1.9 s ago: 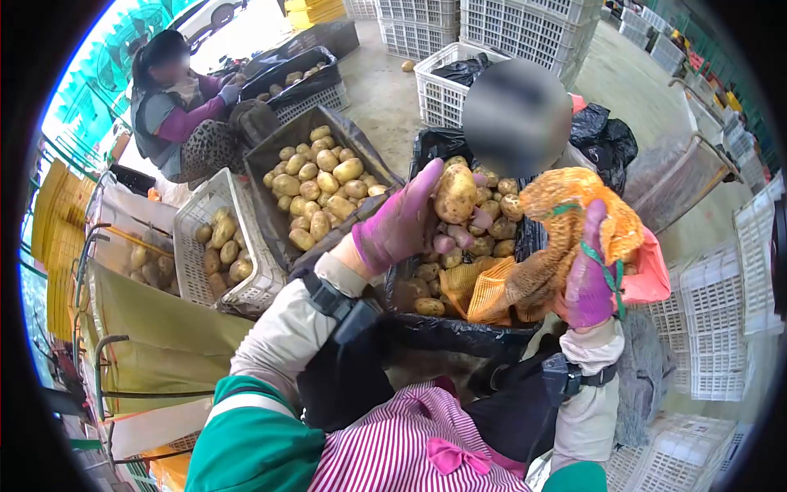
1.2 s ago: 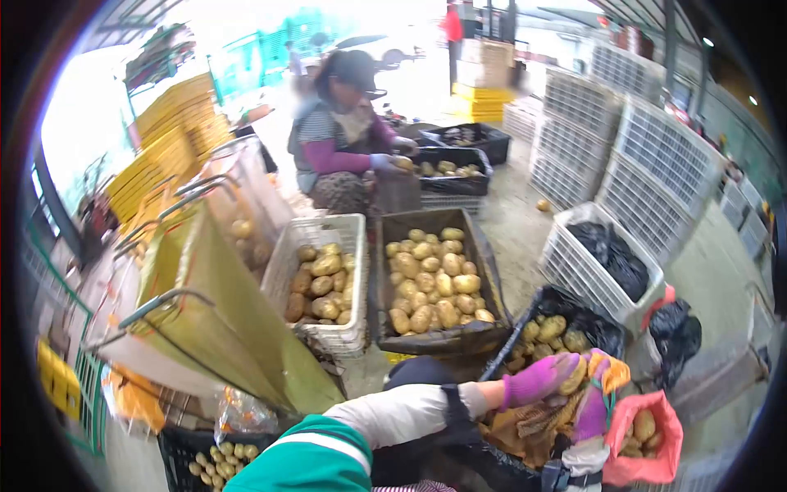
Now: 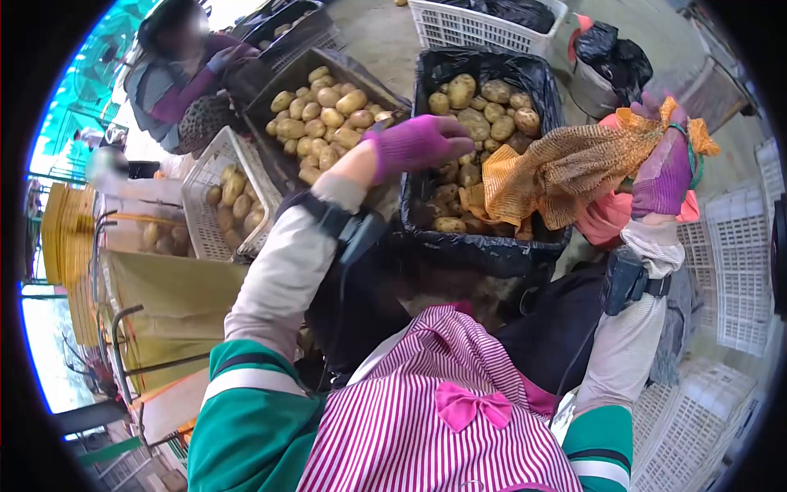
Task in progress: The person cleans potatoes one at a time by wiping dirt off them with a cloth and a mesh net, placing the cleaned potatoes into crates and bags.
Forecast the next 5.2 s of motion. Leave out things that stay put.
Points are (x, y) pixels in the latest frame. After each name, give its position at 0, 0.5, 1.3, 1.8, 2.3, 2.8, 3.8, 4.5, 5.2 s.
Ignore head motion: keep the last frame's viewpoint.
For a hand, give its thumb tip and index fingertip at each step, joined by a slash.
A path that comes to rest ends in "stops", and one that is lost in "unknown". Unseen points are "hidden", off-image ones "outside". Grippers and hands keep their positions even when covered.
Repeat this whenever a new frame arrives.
orange mesh net: (578, 166) (620, 151) (574, 163) (501, 136) (521, 160) (531, 154) (533, 106) (511, 122) (506, 90)
large yellow potato: hidden hidden (480, 127) (475, 124) (470, 121) (463, 123) (493, 167) (460, 105) (510, 107)
left hand: (468, 147)/(468, 146) (456, 218)/(447, 212) (480, 149)/(499, 126) (481, 129)/(479, 88) (488, 156)/(460, 90) (485, 151)/(456, 90) (489, 147)/(507, 129) (486, 135)/(448, 75) (471, 101)/(471, 81)
right hand: (679, 110)/(659, 96) (651, 109)/(644, 95) (613, 86)/(598, 78) (460, 92)/(453, 77) (554, 61)/(528, 67) (578, 84)/(544, 92) (545, 69)/(492, 71) (520, 102)/(520, 97) (473, 100)/(485, 86)

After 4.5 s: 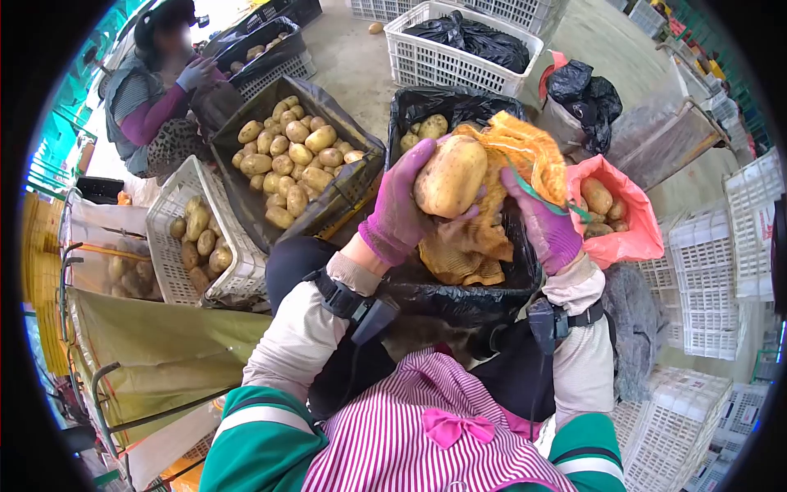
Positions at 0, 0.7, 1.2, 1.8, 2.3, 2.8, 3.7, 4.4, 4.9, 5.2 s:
orange mesh net: (498, 191) (494, 154) (488, 169) (549, 181) (485, 212) (519, 204) (468, 173) (467, 160) (448, 182) (456, 176)
large yellow potato: (451, 176) (499, 176) (527, 176) hidden hidden (585, 193) hidden hidden (475, 170) (474, 181)
left hand: (474, 206)/(443, 144) (459, 167)/(459, 141) (424, 169)/(430, 123) (451, 253)/(469, 252) (468, 257)/(479, 249) (467, 232)/(483, 199) (465, 169)/(468, 155) (464, 173)/(479, 165) (439, 173)/(449, 153) (449, 192)/(453, 179)
right hand: (510, 173)/(507, 162) (461, 165)/(471, 147) (554, 166)/(538, 140) unknown

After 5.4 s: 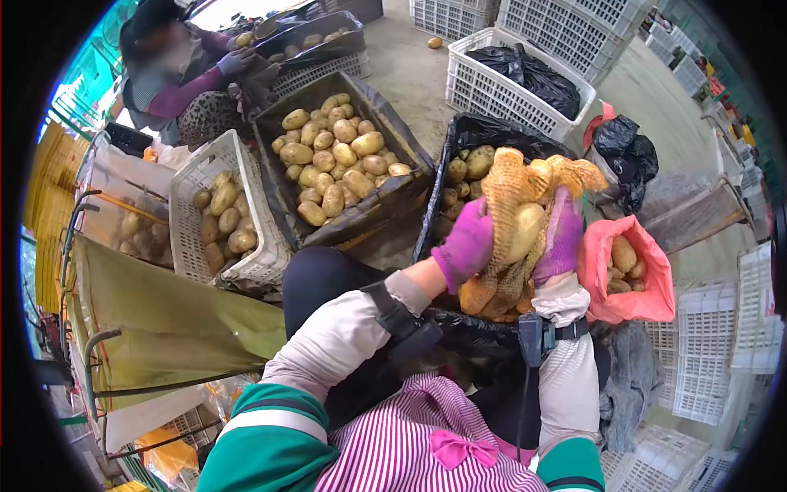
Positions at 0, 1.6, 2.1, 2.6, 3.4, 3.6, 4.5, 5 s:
orange mesh net: (514, 215) (504, 277) (466, 204) (606, 267) (633, 251) (617, 250) (499, 212) (513, 246)
left hand: (497, 216)/(504, 205) (497, 239)/(510, 208) (461, 209)/(457, 179) (507, 233)/(503, 231) (473, 310)/(471, 304) (485, 301)/(482, 294) (513, 217)/(516, 192) (525, 209)/(527, 191)
right hand: (559, 188)/(549, 181) (545, 191)/(525, 200) (467, 203)/(476, 187) (688, 220)/(688, 214) (651, 232)/(663, 224) (646, 225)/(656, 215) (510, 218)/(515, 190) (568, 212)/(573, 201)

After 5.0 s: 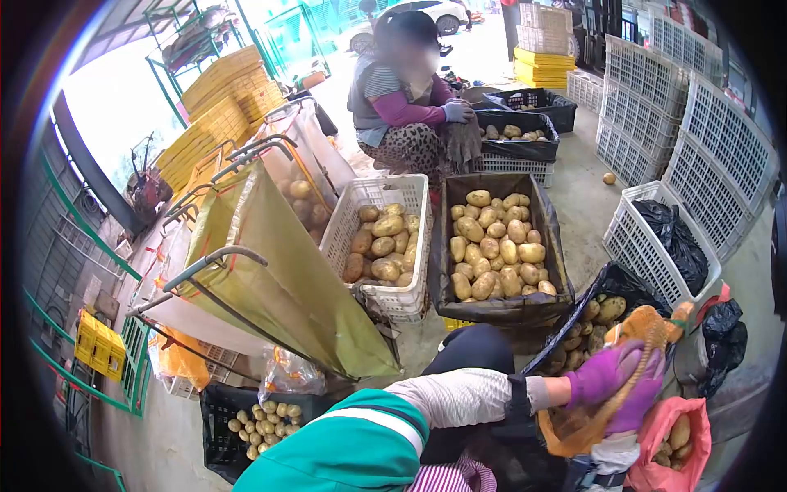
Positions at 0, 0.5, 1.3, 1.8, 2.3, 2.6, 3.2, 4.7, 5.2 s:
orange mesh net: (609, 387) (612, 386) (631, 393) (612, 398) (630, 412) (657, 434) (686, 430) (631, 381) (644, 348)
dirt-patched potato: hidden hidden hidden hidden hidden hidden hidden (640, 338) (611, 267)
left hand: (635, 359)/(641, 346) (624, 366)/(638, 342) (633, 340)/(638, 372) (624, 340)/(623, 376) (582, 328)/(583, 332) (597, 372)/(592, 368) (556, 368)/(560, 355) (639, 359)/(653, 334) (583, 250)/(629, 256)
right hand: (660, 374)/(667, 367) (632, 359)/(643, 348) (669, 354)/(658, 348) (658, 355)/(650, 358) (704, 383)/(707, 376) (734, 413)/(735, 405) (726, 420)/(725, 418) (667, 355)/(662, 343) (665, 364)/(669, 354)

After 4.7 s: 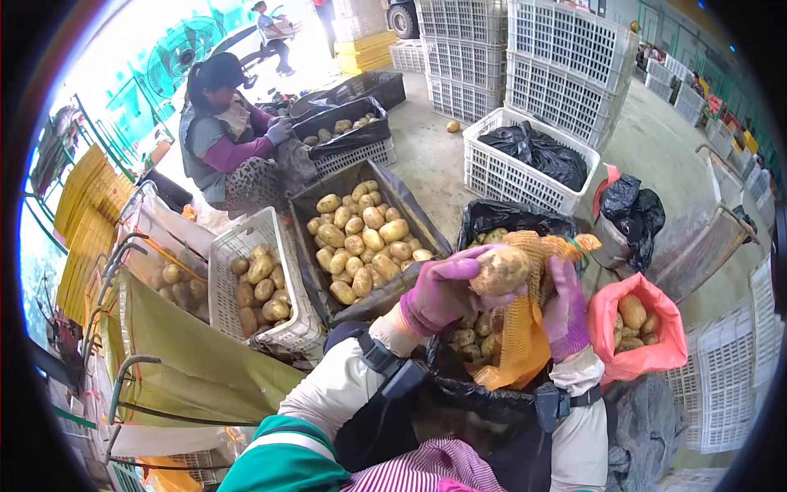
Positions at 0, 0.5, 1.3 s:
orange mesh net: (529, 307) (520, 274) (577, 298)
dirt-patched potato: (499, 271) (430, 220) hidden
left hand: (504, 293)/(519, 258) (387, 220)/(447, 199) (541, 292)/(549, 263)
right hand: (554, 267)/(545, 257) (561, 274)/(562, 261) (540, 285)/(557, 264)

